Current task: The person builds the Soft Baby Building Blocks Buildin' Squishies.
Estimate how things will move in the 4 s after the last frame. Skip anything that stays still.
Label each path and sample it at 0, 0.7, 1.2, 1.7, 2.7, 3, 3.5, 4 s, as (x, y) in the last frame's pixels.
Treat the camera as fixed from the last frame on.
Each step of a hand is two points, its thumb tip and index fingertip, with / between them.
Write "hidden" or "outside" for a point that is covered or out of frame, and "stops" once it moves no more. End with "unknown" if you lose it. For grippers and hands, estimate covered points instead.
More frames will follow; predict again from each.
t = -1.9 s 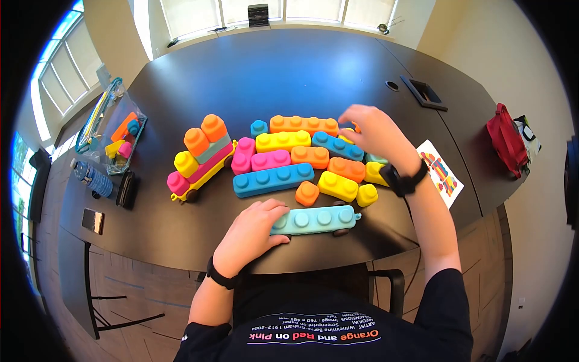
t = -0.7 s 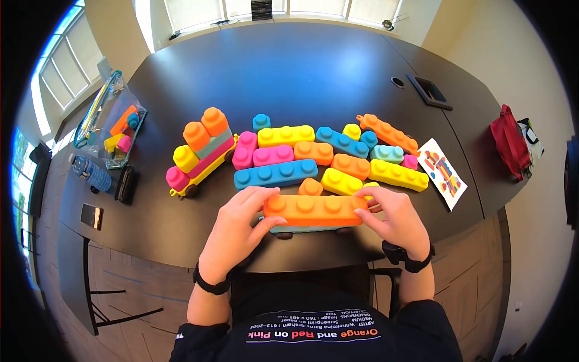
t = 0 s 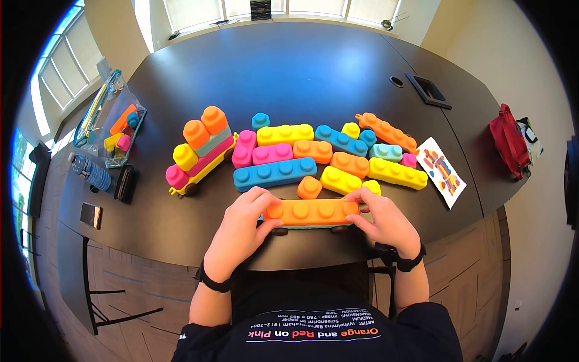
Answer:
blue single-stud block: (261, 121) (261, 121) (261, 121) (261, 121) (264, 118) (269, 184) (274, 208) (277, 208)
left hand: (276, 219)/(274, 203) (277, 218)/(274, 203) (279, 221)/(275, 206) (273, 169)/(268, 153) (259, 118)/(263, 106) (262, 188)/(272, 170) (269, 211)/(280, 194) (283, 221)/(280, 195)

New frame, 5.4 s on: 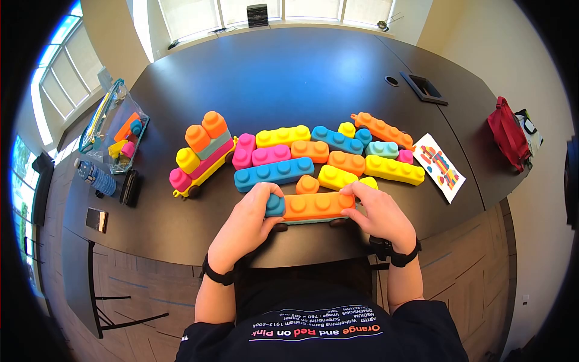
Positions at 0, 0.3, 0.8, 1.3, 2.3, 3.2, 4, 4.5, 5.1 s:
orange four-stud block: (311, 206) (312, 208) (310, 206) (310, 206) (310, 216) (306, 216) stops
yellow three-stud block: (282, 137) (282, 137) (283, 137) (305, 149) (322, 198) stops
pink two-stud block: (243, 151) (243, 151) (243, 151) (243, 151) (243, 151) (243, 151) (249, 144) (281, 194) (281, 196)
left hand: (282, 216)/(278, 192) (282, 216)/(278, 192) (279, 217)/(277, 194) (280, 216)/(276, 193) (278, 217)/(277, 192) (252, 183)/(241, 155) (239, 146)/(235, 133) (265, 196)/(271, 176) (255, 155)/(255, 149)
right hand: (344, 209)/(347, 193) (351, 193)/(353, 178) (302, 133)/(302, 121) (332, 143)/(334, 131) (334, 206)/(332, 179) (340, 206)/(341, 180) stops

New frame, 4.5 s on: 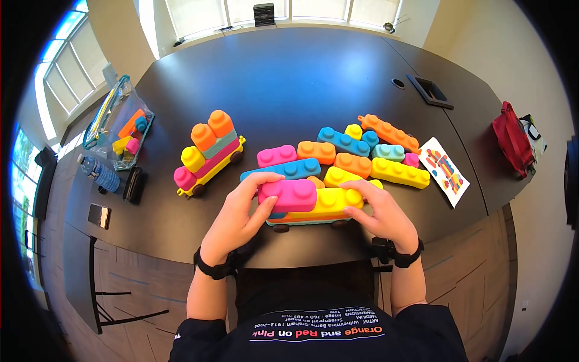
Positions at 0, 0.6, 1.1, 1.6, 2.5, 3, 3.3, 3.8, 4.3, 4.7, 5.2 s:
yellow three-stud block: (329, 202) (329, 202) (330, 201) (331, 203) (324, 215) (324, 214) (320, 215) stops
pink two-stud block: (288, 195) (287, 197) (287, 198) (294, 201) (288, 197) (289, 196) (286, 197) (284, 204) (284, 204) (286, 210) (286, 211)
pink two-stud block: (277, 156) (278, 156) (275, 145) (336, 170) (344, 195) (346, 194) (342, 194) (338, 200) (338, 200) (334, 208) (334, 208)
blue four-stud block: (281, 170) (281, 170) (281, 170) (281, 170) (281, 170) (281, 170) (281, 173) (280, 142) (311, 185) stops
left hand: (271, 196)/(278, 176) (262, 155)/(262, 149) (269, 144)/(264, 130) (303, 174)/(306, 144) (282, 211)/(272, 181) (276, 212)/(270, 182) (253, 185)/(256, 164) (247, 167)/(245, 135) (271, 205)/(272, 166) stops
right hand: (344, 208)/(344, 184) (346, 208)/(345, 184) (347, 209)/(346, 180) (348, 187)/(347, 149) (343, 204)/(340, 178) (354, 202)/(353, 174) (349, 203)/(350, 174) (352, 194)/(357, 153) (357, 190)/(362, 160) (352, 196)/(357, 166) (352, 195)/(358, 166)

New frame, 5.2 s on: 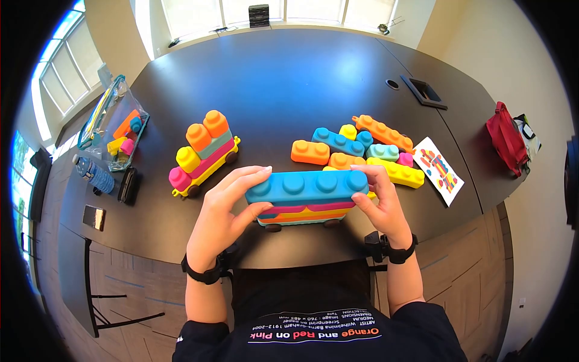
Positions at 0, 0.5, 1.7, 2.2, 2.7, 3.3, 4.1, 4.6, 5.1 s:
light blue wheeled base: (302, 223) (306, 219) (305, 219) (305, 219) (306, 218) (305, 219) (304, 211) (307, 123) (306, 129)
orange four-stud block: (303, 219) (307, 215) (307, 215) (306, 214) (307, 215) (306, 214) (305, 207) (308, 116) (307, 122)
blue single-stud block: (267, 216) (272, 212) (275, 212) (273, 211) (274, 212) (273, 212) (270, 202) (279, 110) (281, 113)
yellow three-stud block: (312, 214) (316, 211) (316, 210) (318, 208) (318, 209) (316, 208) (316, 200) (317, 109) (316, 114)
pink two-stud block: (282, 210) (288, 205) (290, 205) (287, 204) (287, 206) (286, 206) (282, 194) (291, 100) (291, 104)
pink two-stud block: (330, 206) (336, 204) (338, 201) (341, 200) (337, 202) (336, 201) (339, 191) (333, 98) (327, 105)
blue four-stud block: (307, 187) (313, 184) (312, 183) (316, 182) (315, 184) (316, 182) (317, 169) (314, 83) (312, 89)
orange two-stud block: (346, 161) (346, 161) (342, 125) (362, 162) stops
orange single-stud block: hidden hidden hidden hidden hidden (267, 174) (263, 159) (279, 71) (281, 75)
left hand: (270, 205)/(269, 168) (274, 198)/(275, 164) (280, 202)/(268, 169) (288, 171)/(297, 148) (305, 183)/(313, 171) (269, 177)/(274, 152) (267, 201)/(262, 166) (278, 106)/(272, 87) (203, 130)/(184, 103)
right hand: (347, 194)/(353, 165) (380, 170)/(373, 150) (354, 125)/(361, 109) (365, 163)/(372, 156) (349, 194)/(350, 160) (346, 192)/(350, 161) (346, 194)/(354, 151) (337, 98)/(348, 68) (336, 102)/(341, 78)

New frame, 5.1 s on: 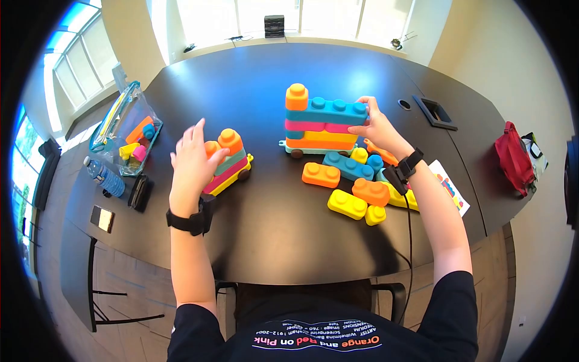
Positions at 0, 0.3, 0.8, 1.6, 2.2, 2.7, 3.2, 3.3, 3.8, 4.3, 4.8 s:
yellow train car with stepped blocks: (223, 167) (232, 161) (250, 157) (244, 161) stops
orange wheeled base: (382, 154) (382, 154) (382, 154) (382, 154) (400, 137) (327, 220) (316, 234) (317, 234) (322, 233) stops
blue three-stud block: (348, 167) (348, 167) (348, 167) (348, 167) (348, 167) (348, 167) (348, 167) (348, 167) (348, 167) (348, 168) (326, 192)
left hand: (217, 147)/(200, 119) (236, 149)/(227, 129) (252, 144)/(246, 126) (248, 142)/(235, 110) (256, 190)/(250, 172) (271, 209)/(270, 186) (295, 251)/(301, 219) (295, 249)/(300, 220) (295, 247)/(299, 220) (295, 248)/(299, 220) (288, 224)/(281, 184)
right hand: (349, 125)/(355, 102) (350, 125)/(356, 102) (347, 126)/(353, 103) (361, 115)/(365, 96) (407, 150)/(409, 134) (348, 235)/(341, 205) (330, 243)/(325, 220) (335, 240)/(332, 219) (355, 231)/(358, 220) (368, 175)/(369, 164) (355, 199)/(358, 184)

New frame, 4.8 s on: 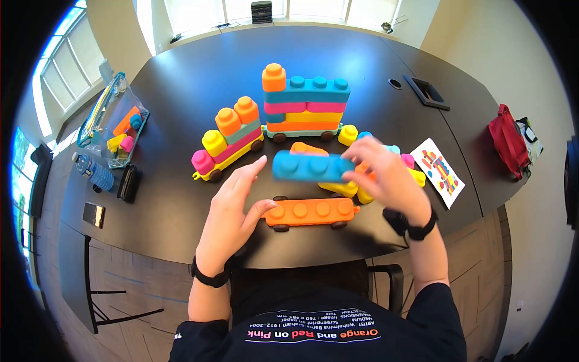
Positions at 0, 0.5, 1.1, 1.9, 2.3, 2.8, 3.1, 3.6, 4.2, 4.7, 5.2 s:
orange two-stud block: (364, 171) (364, 171) (364, 171) (364, 171) (364, 171) (364, 171) (364, 171) (364, 171) (362, 167) (313, 184) (290, 204)
orange wheeled base: (310, 212) (306, 221) (310, 222) (313, 222) (312, 222) (312, 222) (310, 221) (310, 222) (311, 222) (310, 222) (297, 223)
blue three-stud block: (314, 167) (302, 207) (305, 207) (305, 207) (304, 208) (304, 208) (303, 207) (301, 207) (304, 208) (302, 210) (323, 212)
yellow single-stud block: (348, 135) (348, 135) (348, 135) (348, 135) (348, 133) (355, 198) (347, 205) (346, 206) (349, 206) (345, 210) hidden
left hand: (275, 202)/(266, 159) (281, 216)/(281, 196) (286, 213)/(283, 195) (286, 213)/(280, 197) (286, 214)/(280, 198) (286, 214)/(280, 198) (285, 214)/(279, 197) (283, 214)/(279, 195) (286, 214)/(280, 197) (277, 223)/(270, 195) (277, 221)/(267, 197)
right hand: (346, 174)/(348, 158) (327, 212)/(329, 197) (331, 211)/(332, 195) (356, 132)/(358, 123) (353, 131)/(354, 122) (364, 202)/(365, 183) (350, 211)/(352, 194) (350, 210)/(351, 194) (367, 172)/(371, 152) (330, 197)/(326, 167) (305, 216)/(295, 189)

